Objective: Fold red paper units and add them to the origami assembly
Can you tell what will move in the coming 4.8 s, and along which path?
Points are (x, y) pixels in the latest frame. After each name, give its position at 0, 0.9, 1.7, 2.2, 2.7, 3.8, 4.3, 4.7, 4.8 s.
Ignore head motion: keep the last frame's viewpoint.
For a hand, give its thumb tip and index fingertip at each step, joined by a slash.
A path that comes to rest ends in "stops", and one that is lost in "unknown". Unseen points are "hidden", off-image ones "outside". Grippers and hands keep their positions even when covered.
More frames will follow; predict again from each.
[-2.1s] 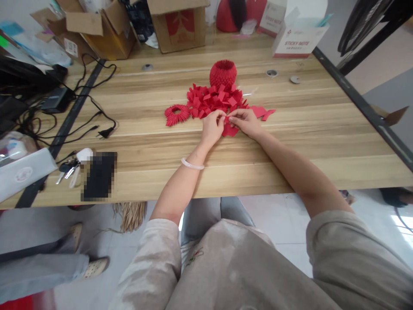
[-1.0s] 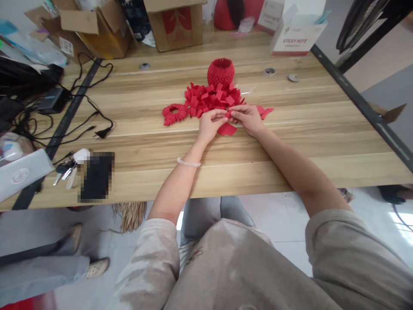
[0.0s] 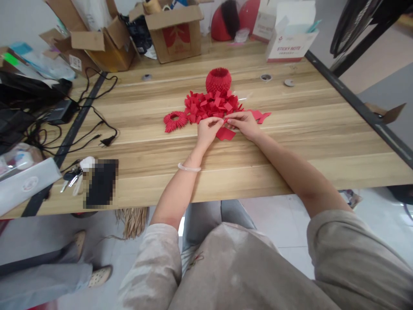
right hand: (227, 121)/(225, 119) (227, 122)/(225, 121) (226, 121)/(227, 123) (228, 119)/(227, 121) (224, 127)/(223, 120) (224, 127)/(223, 127) (224, 126)/(226, 126) (224, 129)/(230, 126) (224, 128)/(230, 126)

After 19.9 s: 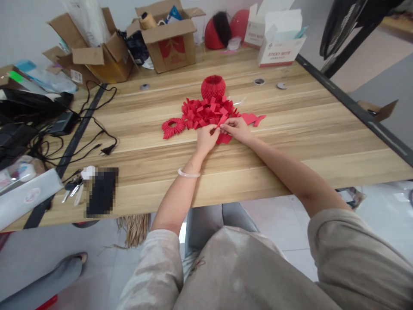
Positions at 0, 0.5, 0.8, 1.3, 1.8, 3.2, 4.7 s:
left hand: (220, 128)/(223, 131) (220, 129)/(223, 131) (220, 128)/(223, 131) (222, 126)/(224, 130) (219, 125)/(221, 123) (221, 128)/(220, 122) (222, 129)/(224, 127)

